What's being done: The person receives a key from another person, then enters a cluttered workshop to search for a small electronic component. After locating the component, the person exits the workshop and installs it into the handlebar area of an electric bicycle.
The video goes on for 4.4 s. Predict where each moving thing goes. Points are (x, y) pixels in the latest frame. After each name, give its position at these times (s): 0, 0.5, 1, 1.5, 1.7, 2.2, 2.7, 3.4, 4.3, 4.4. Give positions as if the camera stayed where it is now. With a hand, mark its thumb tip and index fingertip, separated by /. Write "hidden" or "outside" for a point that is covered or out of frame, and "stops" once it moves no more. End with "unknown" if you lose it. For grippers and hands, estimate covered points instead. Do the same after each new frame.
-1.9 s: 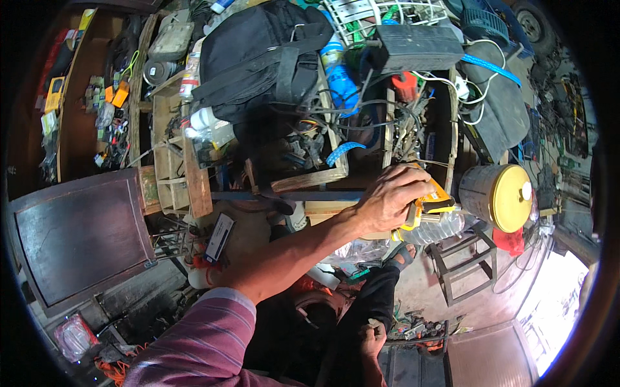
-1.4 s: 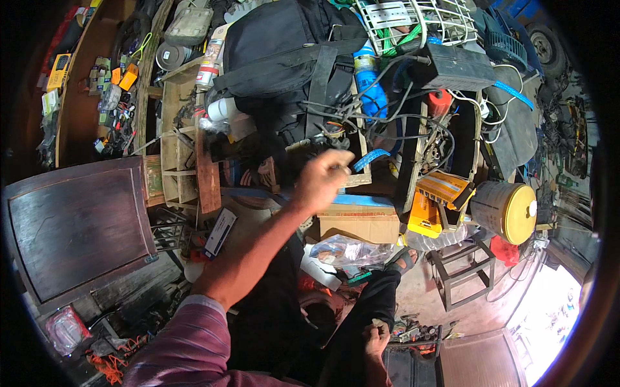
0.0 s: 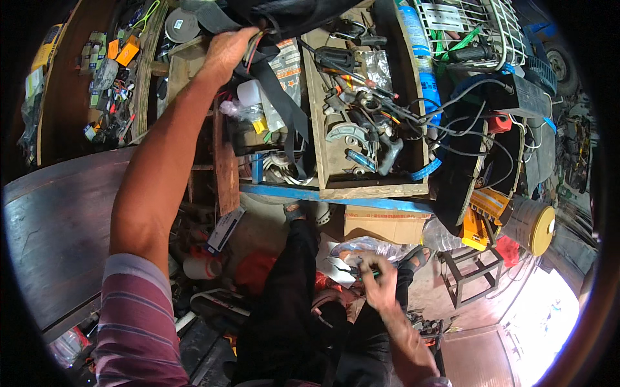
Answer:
black backpack: (281, 12) (311, 40) (309, 45) (306, 34) stops
left hand: (255, 27)/(255, 39) (269, 60)/(268, 55) (274, 70)/(268, 61) (286, 149)/(281, 131) (314, 211)/(315, 189) (288, 230)/(293, 224) (218, 203)/(226, 199) (177, 141)/(181, 137) (125, 56)/(126, 58) (116, 65)/(117, 64)
right hand: (362, 266)/(364, 260) (329, 125)/(342, 128) (327, 160)/(327, 160) (348, 196)/(348, 179) (340, 226)/(340, 220) (354, 189)/(356, 185) (372, 163)/(382, 155) (372, 165)/(382, 163) (367, 173)/(377, 168) (366, 172)/(375, 165)

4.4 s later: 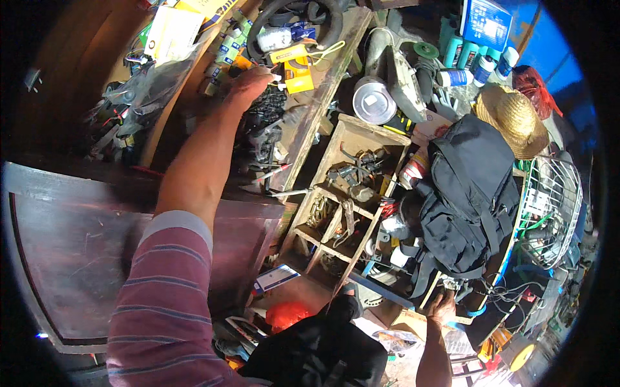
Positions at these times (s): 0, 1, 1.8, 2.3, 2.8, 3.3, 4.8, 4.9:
left hand: (276, 79)/(273, 75) (300, 89)/(304, 87) (256, 151)/(257, 144) (264, 129)/(263, 129) (259, 156)/(257, 149) (257, 145)/(255, 140) (303, 89)/(318, 68) (304, 91)/(312, 68)

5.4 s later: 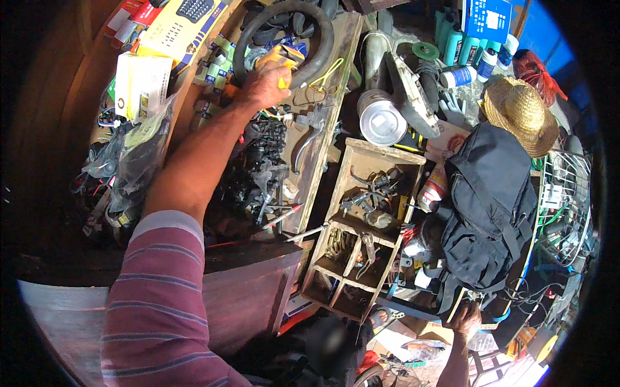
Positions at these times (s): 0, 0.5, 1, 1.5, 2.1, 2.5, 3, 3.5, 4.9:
black backpack: (487, 203) (487, 203) (487, 203) (487, 203) (487, 203) (487, 203) (487, 203) (487, 203) (539, 206)
small orange carton: (279, 74) (295, 56) stops
left hand: (287, 89)/(286, 75) (280, 76)/(267, 58) (268, 117)/(277, 103) (238, 152)/(235, 151) (256, 201)/(258, 194) (379, 225)/(376, 222) (368, 289)/(362, 287) (426, 265)/(421, 257) (545, 146)/(542, 153)

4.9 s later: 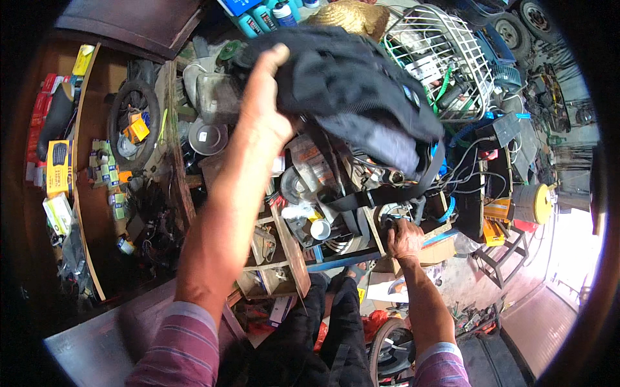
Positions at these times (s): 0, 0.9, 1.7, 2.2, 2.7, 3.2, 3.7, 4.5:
black backpack: (344, 92) (315, 66) stops
flat printed plastic bag: (310, 164) (310, 164) (322, 176) (334, 174) (378, 131) (385, 136) stops
white and red spray can: (273, 149) (273, 149) (273, 149) (273, 149) (273, 149) (273, 149) (269, 137) (255, 124)
left hand: (278, 48)/(300, 51) (334, 140)/(329, 121) (305, 188)/(290, 175) (340, 161)/(336, 164) (395, 166)/(387, 149) (308, 187)/(288, 169) (281, 185)/(281, 175) (290, 197)/(278, 183)

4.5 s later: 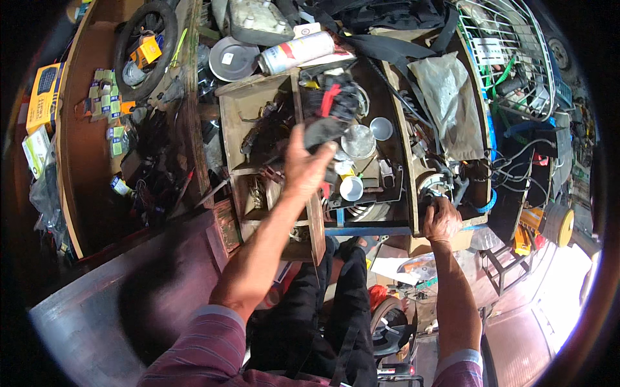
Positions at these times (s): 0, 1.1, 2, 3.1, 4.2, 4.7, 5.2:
bundle of black parts with red wires: (326, 111) (342, 119) stops
long metal tool: hidden (286, 167) (263, 144) stops
left hand: (332, 144)/(317, 124) (279, 171)/(272, 158) (276, 243)/(275, 238) (278, 255)/(272, 244) (283, 281)/(293, 273) (281, 273)/(286, 263) (266, 234)/(266, 220)
right hand: (432, 206)/(436, 202) (437, 202)/(442, 200) (441, 198)/(447, 193) (446, 196)/(450, 191) (287, 291)/(288, 290) (347, 150)/(346, 153) (310, 105)/(315, 105)

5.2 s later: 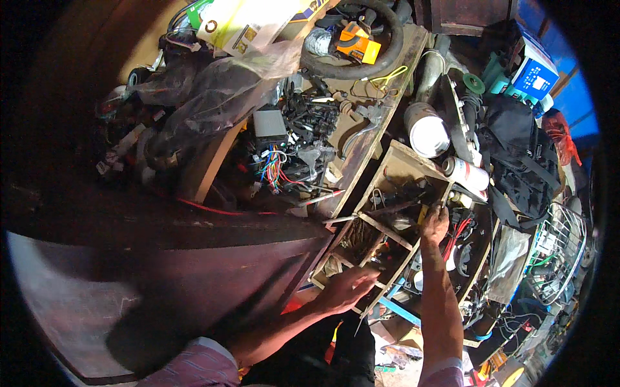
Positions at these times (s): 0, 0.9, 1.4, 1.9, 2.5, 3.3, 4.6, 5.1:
small orange carton: (363, 48) (363, 48) (363, 36) (368, 26) stops
small orange carton: (349, 39) (349, 39) (356, 10) stops
black rubber inner tube: (352, 38) (366, 33) (358, 9) (371, 14) stops
left hand: (372, 284)/(375, 273) (362, 82)/(353, 70) (339, 39)/(330, 33) (305, 80)/(303, 68) (263, 108)/(257, 95) (276, 74)/(265, 68) (275, 100)/(271, 94) (269, 93)/(264, 83)
right hand: (437, 206)/(436, 206) (414, 213)/(418, 208) stops

